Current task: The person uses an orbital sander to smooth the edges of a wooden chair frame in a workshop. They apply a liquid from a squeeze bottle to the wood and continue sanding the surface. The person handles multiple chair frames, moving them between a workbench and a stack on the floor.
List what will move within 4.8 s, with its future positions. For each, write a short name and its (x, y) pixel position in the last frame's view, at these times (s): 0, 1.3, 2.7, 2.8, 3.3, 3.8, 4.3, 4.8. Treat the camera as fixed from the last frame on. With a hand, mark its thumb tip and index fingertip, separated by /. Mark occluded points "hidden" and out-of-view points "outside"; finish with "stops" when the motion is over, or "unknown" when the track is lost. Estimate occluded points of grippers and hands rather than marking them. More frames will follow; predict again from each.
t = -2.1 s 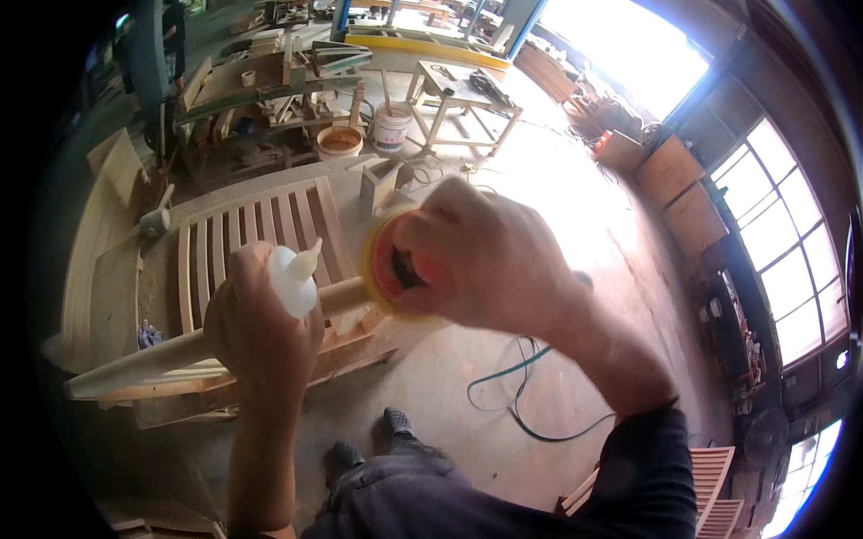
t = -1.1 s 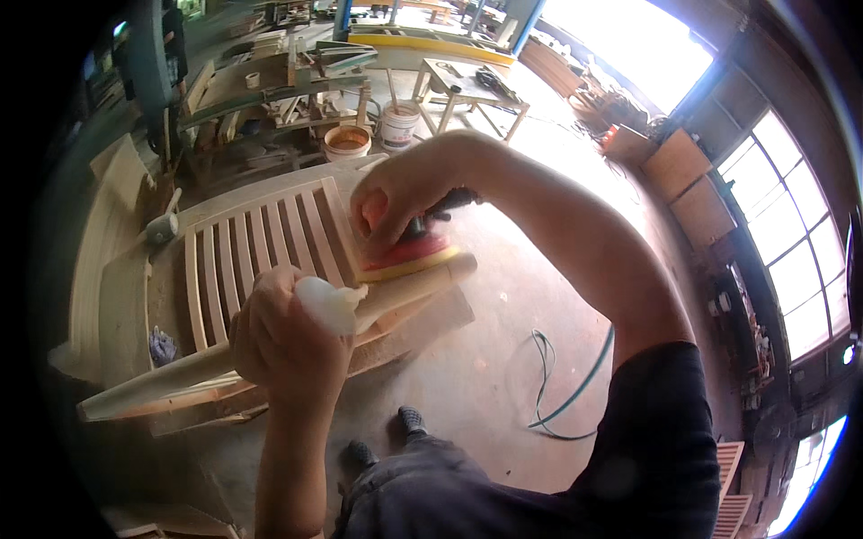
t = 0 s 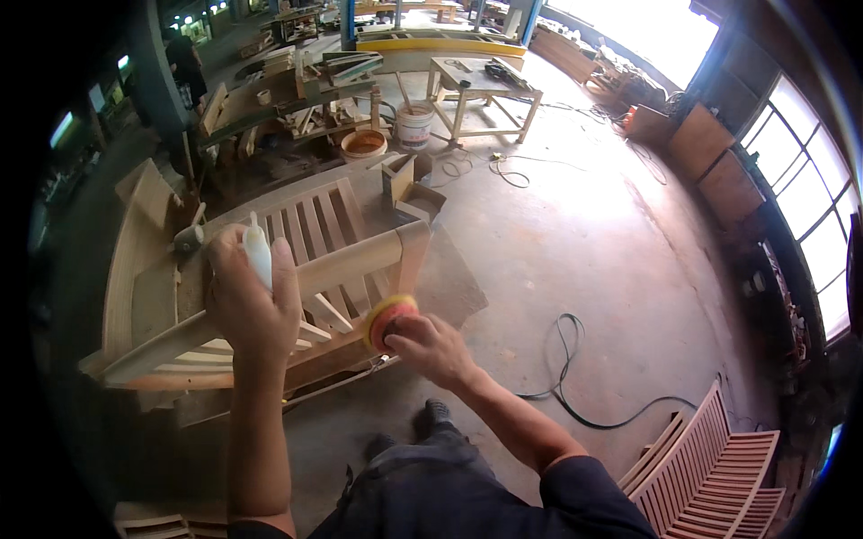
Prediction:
red orbital sander with yellow pad: (392, 325) (490, 387) (491, 392) (491, 393) (491, 391) (489, 390) (489, 391) hidden
small white squeeze bottle: (256, 253) (344, 255) (351, 244) (356, 244) (347, 246) (358, 243) (364, 236) (354, 238)
left hand: (277, 245)/(247, 231) (362, 267)/(348, 252) (358, 257)/(342, 248) (361, 257)/(344, 247) (353, 260)/(337, 251) (354, 257)/(342, 248) (349, 251)/(340, 241) (349, 252)/(339, 242)
right hand: (403, 351)/(393, 339) (489, 400)/(497, 375) stops

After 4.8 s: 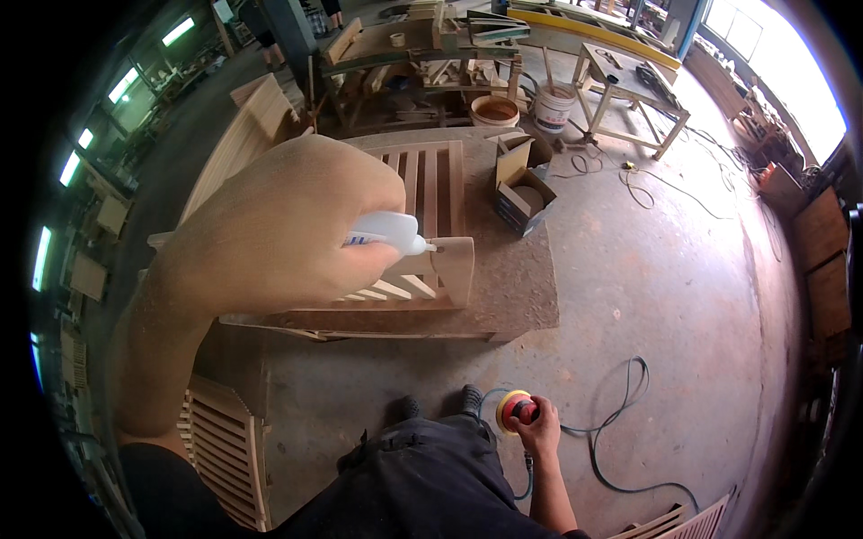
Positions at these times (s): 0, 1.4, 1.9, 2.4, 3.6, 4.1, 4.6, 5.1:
red orbital sander with yellow pad: hidden (520, 413) (521, 412) (522, 412) (506, 314) (431, 232) (465, 217) (408, 256)
small white squeeze bottle: (386, 233) (392, 232) (406, 232) (407, 229) (325, 214) (321, 240) (316, 242) (304, 228)
left hand: (370, 250)/(368, 231) (375, 249)/(368, 235) (372, 245)/(361, 228) (382, 243)/(382, 223) (333, 211)/(320, 195) (331, 232)/(297, 197) (321, 209)/(285, 200) (317, 214)/(286, 192)

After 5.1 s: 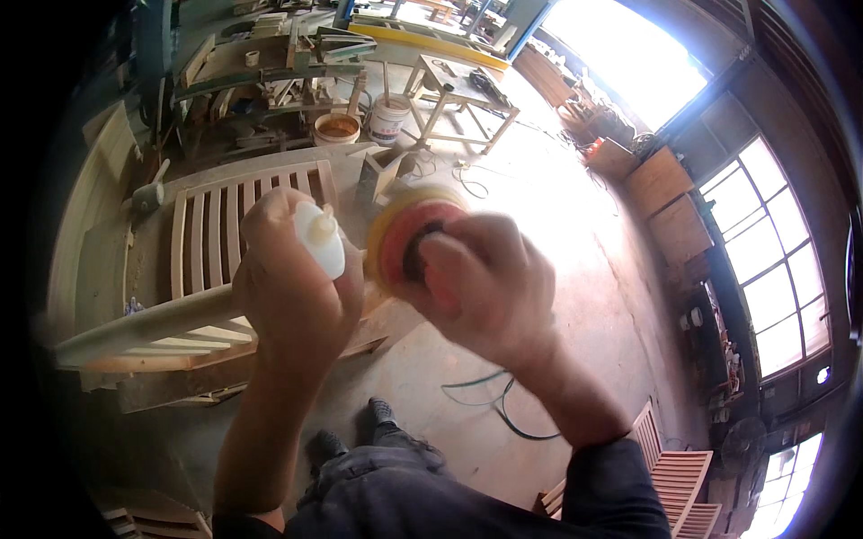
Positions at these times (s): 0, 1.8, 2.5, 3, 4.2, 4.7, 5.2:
red orbital sander with yellow pad: (421, 253) (427, 269) (405, 253) (410, 223) (429, 317) (469, 251) (418, 238)
small white squeeze bottle: (318, 240) (293, 225) (263, 232) (304, 244) (278, 233) (266, 252) (249, 249)
left hand: (323, 225)/(303, 199) (306, 216)/(281, 181) (296, 221)/(258, 190) (301, 213)/(281, 201) (294, 219)/(273, 195) (277, 231)/(264, 215) (268, 235)/(246, 213)
right hand: (405, 286)/(430, 254) (417, 306)/(407, 293) (405, 276)/(413, 238) (369, 237)/(374, 236) (407, 339)/(446, 320) (458, 292)/(484, 263) (419, 235)/(394, 228)

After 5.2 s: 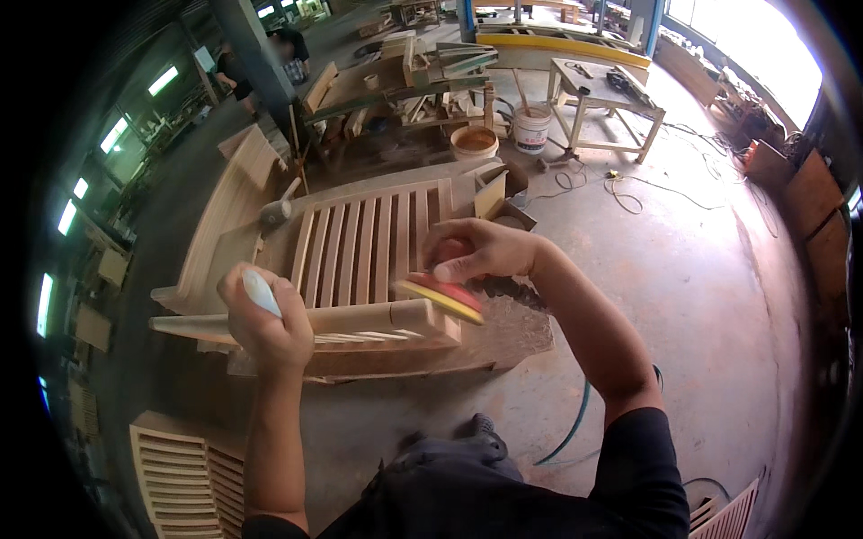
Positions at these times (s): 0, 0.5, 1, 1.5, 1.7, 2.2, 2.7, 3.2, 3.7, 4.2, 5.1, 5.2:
red orbital sander with yellow pad: (445, 280) (441, 287) (452, 344) (518, 395) (540, 397) (398, 418) (322, 439) (320, 436) stops
small white squeeze bottle: (260, 292) (259, 285) (270, 273) (248, 323) (277, 315) (145, 329) (150, 320) stops
left hand: (278, 281)/(257, 266) (278, 280)/(272, 269) (287, 271)/(278, 267) (272, 310)/(260, 308) (288, 306)/(264, 295) (155, 324)/(152, 317) (151, 328)/(153, 316) (151, 327)/(150, 316) stops
right hand: (434, 280)/(429, 266) (434, 297)/(424, 253) (447, 376)/(448, 364) (515, 401)/(541, 374) (536, 398)/(552, 380) (386, 435)/(430, 396) (312, 447)/(338, 427) (314, 444)/(332, 423) stops

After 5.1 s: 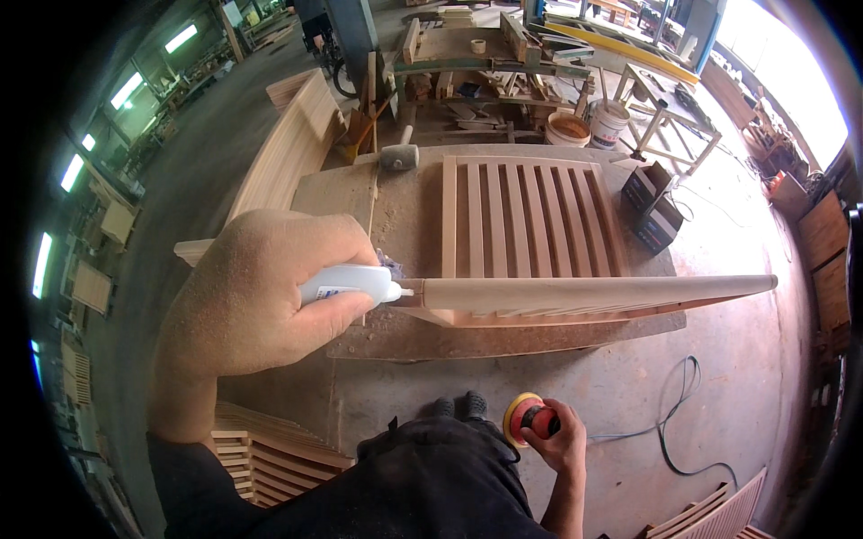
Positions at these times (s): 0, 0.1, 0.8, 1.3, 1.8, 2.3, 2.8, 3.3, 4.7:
small white squeeze bottle: (351, 286) (353, 286) (357, 285) (364, 285) (372, 284) (365, 283) (365, 281) (356, 281) (343, 280)
left hand: (361, 305)/(362, 275) (359, 306)/(362, 275) (356, 303)/(361, 276) (358, 299)/(366, 276) (358, 301)/(365, 278) (358, 300)/(364, 277) (363, 300)/(368, 278) (353, 299)/(360, 276) (340, 297)/(346, 275)

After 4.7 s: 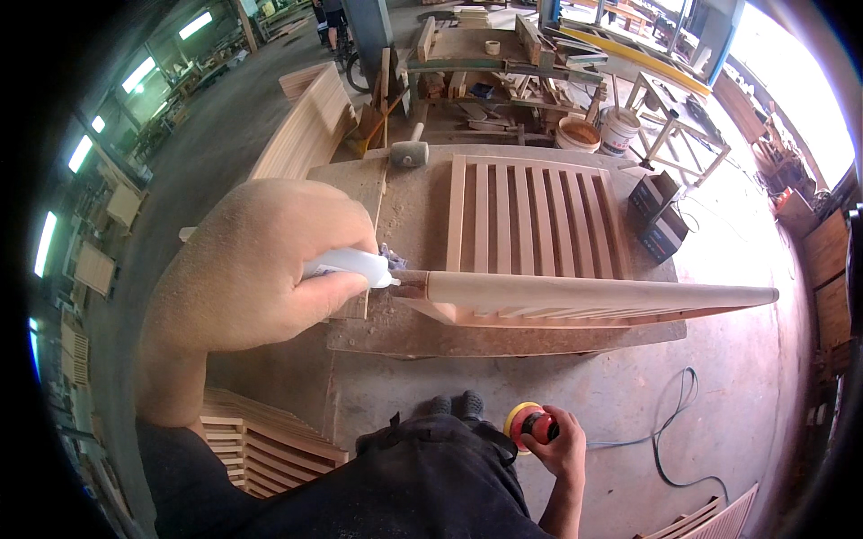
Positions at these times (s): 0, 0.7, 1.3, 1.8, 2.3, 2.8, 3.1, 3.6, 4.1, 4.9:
red orbital sander with yellow pad: (531, 427) (534, 428) (536, 415) (464, 346) (461, 266) (490, 263) (473, 263) (465, 326) (501, 258) (471, 337)
small white squeeze bottle: (351, 267) (367, 272) (358, 233) (428, 292) (459, 307) (457, 299) (449, 297) (457, 304) (452, 296) (451, 293)
left hand: (346, 283)/(353, 262) (360, 290)/(369, 268) (363, 255)/(369, 219) (449, 317)/(446, 289) (486, 328)/(467, 296) (483, 329)/(470, 294) (476, 326)/(465, 292) (479, 330)/(471, 296) (478, 323)/(467, 294) (468, 323)/(466, 293)
right hand: (525, 440)/(547, 411) (528, 441)/(551, 413) (517, 426)/(562, 418) (444, 360)/(486, 374) (449, 268)/(488, 237) (448, 253)/(491, 247) (459, 283)/(498, 241) (432, 334)/(468, 329) (449, 261)/(488, 256) (435, 332)/(465, 349)

